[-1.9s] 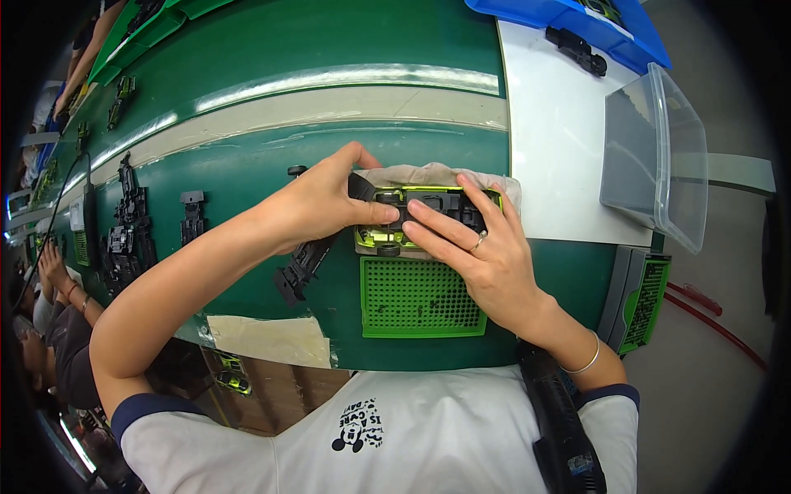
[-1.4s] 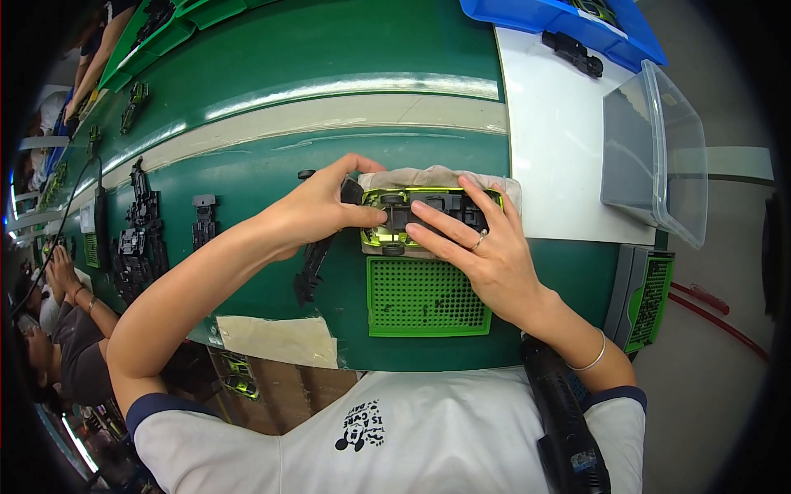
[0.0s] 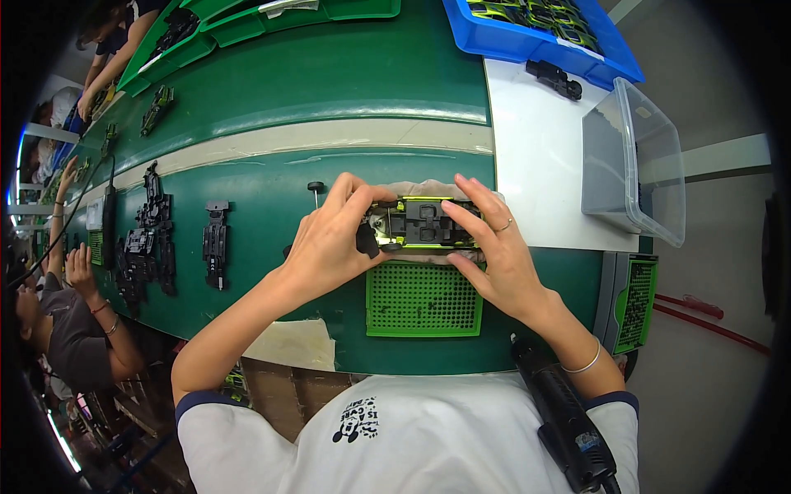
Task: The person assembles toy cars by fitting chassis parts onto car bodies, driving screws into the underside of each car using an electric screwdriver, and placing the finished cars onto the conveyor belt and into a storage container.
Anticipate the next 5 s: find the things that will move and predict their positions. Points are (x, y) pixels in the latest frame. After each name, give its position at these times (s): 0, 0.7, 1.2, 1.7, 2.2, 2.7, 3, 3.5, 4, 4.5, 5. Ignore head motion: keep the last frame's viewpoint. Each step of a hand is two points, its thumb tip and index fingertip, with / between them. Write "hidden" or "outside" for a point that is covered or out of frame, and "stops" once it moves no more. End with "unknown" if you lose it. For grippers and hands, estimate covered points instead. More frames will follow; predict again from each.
black toy car chassis plate: (367, 237) (330, 187) (368, 218) (353, 209) (336, 198) (455, 176) (475, 147) (423, 150) (447, 212) (432, 216) (428, 216)
axle with black wheels: (316, 199) (353, 193) (393, 187) (463, 218) (469, 224) (469, 224) (469, 224) (469, 224) hidden hidden hidden
left hand: (382, 251)/(390, 196) (402, 145)/(380, 92) (401, 239)/(397, 177) (451, 247)/(458, 171) (311, 97)/(311, 122) (396, 186)/(370, 104) (400, 176)/(363, 111) (401, 181)/(423, 117) (370, 251)/(369, 178) (375, 252)/(374, 189) unknown
right hand: (455, 258)/(446, 206) (476, 254)/(491, 189) (465, 258)/(483, 178) (467, 271)/(482, 189) (453, 254)/(475, 175) (496, 203)/(488, 162) (493, 190)/(502, 170) (445, 228)/(450, 146) (498, 203)/(484, 173) (474, 205)/(462, 177) (467, 208)/(457, 183)

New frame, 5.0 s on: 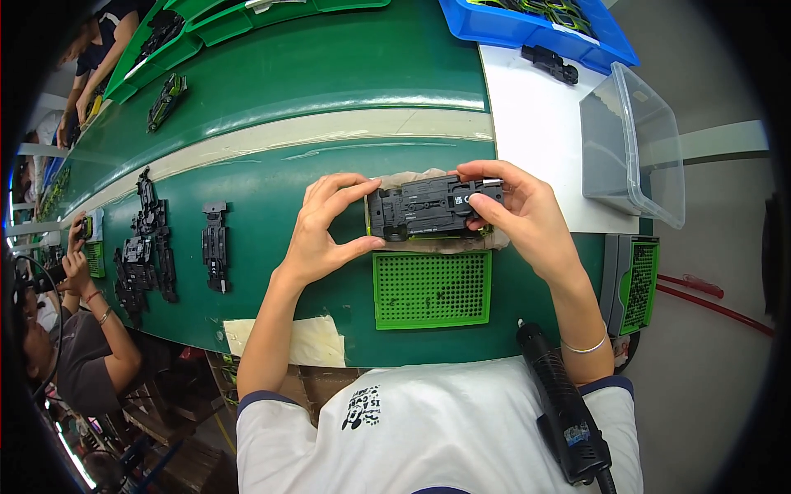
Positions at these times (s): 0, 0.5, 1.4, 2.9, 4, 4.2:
right hand: (472, 196)/(460, 171) (476, 221)/(472, 186) (471, 240)/(456, 203) (452, 257)/(426, 227) (435, 236)/(440, 192) (435, 234)/(440, 192)

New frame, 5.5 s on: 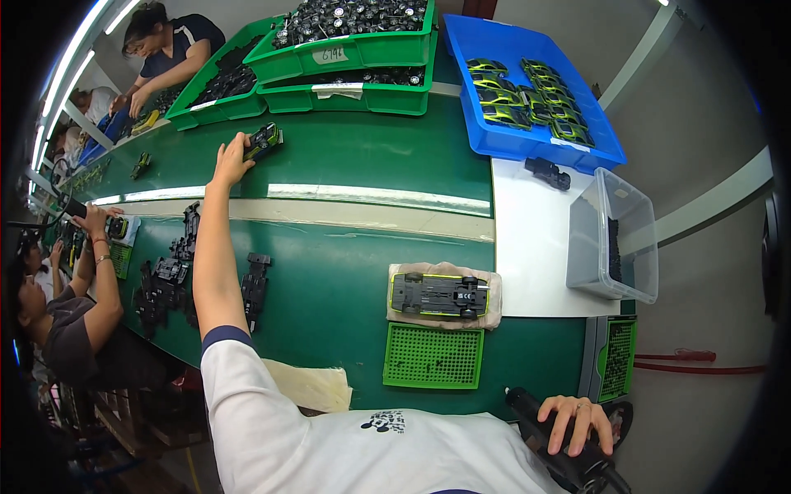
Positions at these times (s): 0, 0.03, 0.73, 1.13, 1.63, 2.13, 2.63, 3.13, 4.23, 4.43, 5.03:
lime green toy car with black chassis: (260, 143) (259, 143) (400, 231) (400, 232) (387, 234) stops
black electric screwdriver: (562, 442) (561, 444) (557, 431) (532, 445) (566, 425) (590, 375) (573, 369) (548, 351) (484, 235) (481, 249) (539, 333)
left hand: (249, 164)/(243, 142) (251, 164)/(246, 142) (385, 255)/(386, 231) (383, 253)/(385, 231) (405, 315)/(411, 291) (405, 311)/(415, 288) (403, 309)/(405, 283) (404, 308)/(394, 286) (404, 313)/(396, 297) stops
right hand: (586, 446)/(607, 457) (589, 445)/(607, 453) (586, 448)/(595, 441) (562, 460)/(566, 457) (569, 432)/(571, 409) (592, 397)/(609, 340) (593, 432)/(590, 318) (552, 409)/(519, 318) (522, 343)/(425, 214) (528, 357)/(431, 223) (578, 421)/(519, 288)

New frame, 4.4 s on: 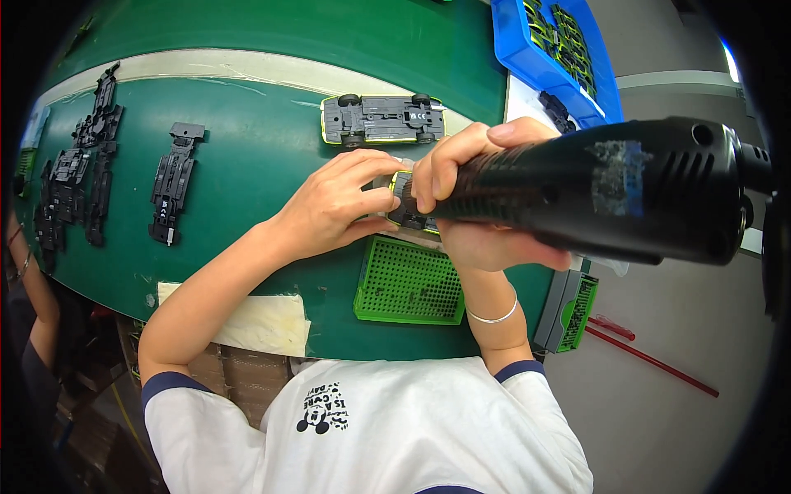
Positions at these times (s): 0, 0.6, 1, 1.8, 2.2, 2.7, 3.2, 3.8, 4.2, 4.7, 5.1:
lime green toy car body: (426, 205) (437, 204) (437, 204) (437, 204) (438, 209) (436, 209) (425, 203) outside (235, 12) (384, 39) (245, 11)
black toy car chassis plate: (423, 205) (437, 204) (437, 204) (437, 204) (441, 210) (439, 211) (425, 203) outside hidden hidden hidden
black electric screwdriver: (581, 191) (607, 305) (577, 316) (606, 334) (628, 258) (620, 242) (678, 288) (677, 282) (672, 264) (679, 269) (674, 261)
left hand: (385, 226)/(383, 206) (378, 222)/(382, 199) (405, 312)/(414, 288) (420, 255)/(439, 230) (441, 238)/(454, 217) (437, 241)/(456, 214) (366, 222)/(393, 159) outside (233, 24)/outside (378, 55)/(427, 7) (218, 32)/outside
right hand: (611, 335)/(577, 142) (619, 396)/(645, 267) (576, 377)/(566, 284) (596, 392)/(602, 293) (616, 329)/(600, 213) (613, 296)/(568, 191) (675, 373)/(718, 287) (672, 364)/(709, 293) (674, 352)/(710, 282) (676, 360)/(716, 282) (678, 356)/(716, 279)

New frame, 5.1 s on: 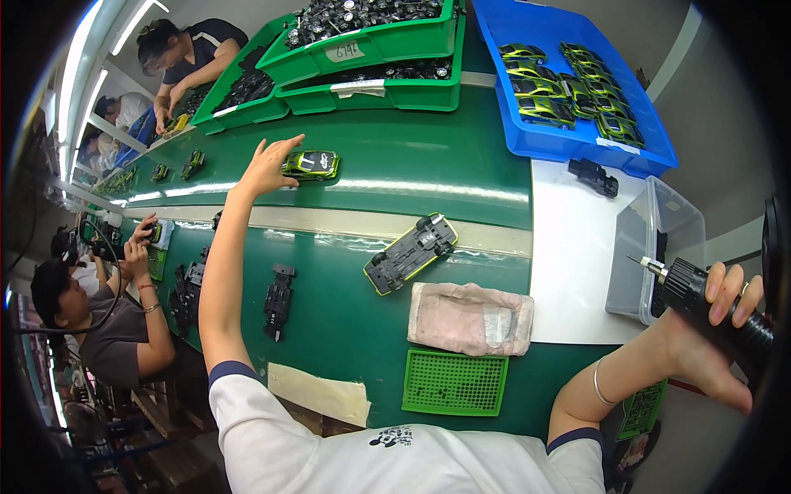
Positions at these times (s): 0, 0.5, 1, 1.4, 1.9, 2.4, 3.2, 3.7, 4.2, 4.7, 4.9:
lime green toy car body: (310, 164) (428, 139) (499, 253) (492, 258) (488, 256) (492, 256) (491, 233) (255, 186) (394, 166) (283, 162) (283, 173)
black toy car chassis plate: hidden (432, 140) (499, 253) (492, 258) (488, 256) (492, 256) (491, 233) hidden hidden hidden hidden
black electric screwdriver: (719, 311) (725, 295) (607, 170) (601, 180) (593, 179) (596, 183) (594, 178) (675, 203) (696, 228) (694, 245) (685, 230)
left hand: (295, 185)/(305, 135) (419, 171)/(440, 127) (452, 254)/(532, 210) (409, 252)/(534, 240) (380, 233)/(534, 243) (409, 247)/(538, 242) (429, 236)/(514, 203) (254, 201)/(258, 169) (389, 161)/(390, 103) (278, 184)/(289, 134) (277, 188)/(293, 139)

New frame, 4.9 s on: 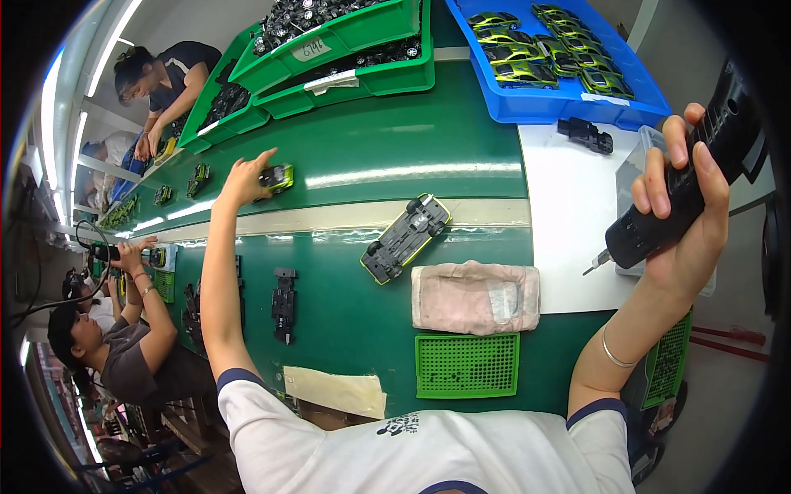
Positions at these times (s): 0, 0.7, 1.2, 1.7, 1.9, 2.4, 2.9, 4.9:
lime green toy car body: (273, 179) (341, 156) (356, 153) (450, 128) (441, 135) (199, 231) (246, 230) (236, 201)
black toy car chassis plate: hidden hidden hidden hidden hidden (199, 231) (246, 230) hidden
black electric screwdriver: (686, 179) (702, 209) (686, 182) (718, 189) (718, 183) (692, 217) (712, 218) (707, 200)
left hand: (270, 195)/(277, 144) (327, 178)/(332, 134) (346, 180)/(337, 121) (437, 155)/(427, 106) (433, 151)/(426, 116) (183, 246)/(204, 222) (213, 258)/(262, 197) (234, 217)/(236, 180)
right hand: (700, 145)/(681, 108) (726, 172)/(709, 128) (703, 153)/(683, 108) (727, 170)/(709, 123) (720, 180)/(700, 126) (736, 180)/(710, 111) (762, 205)/(728, 106) (749, 187)/(709, 97)

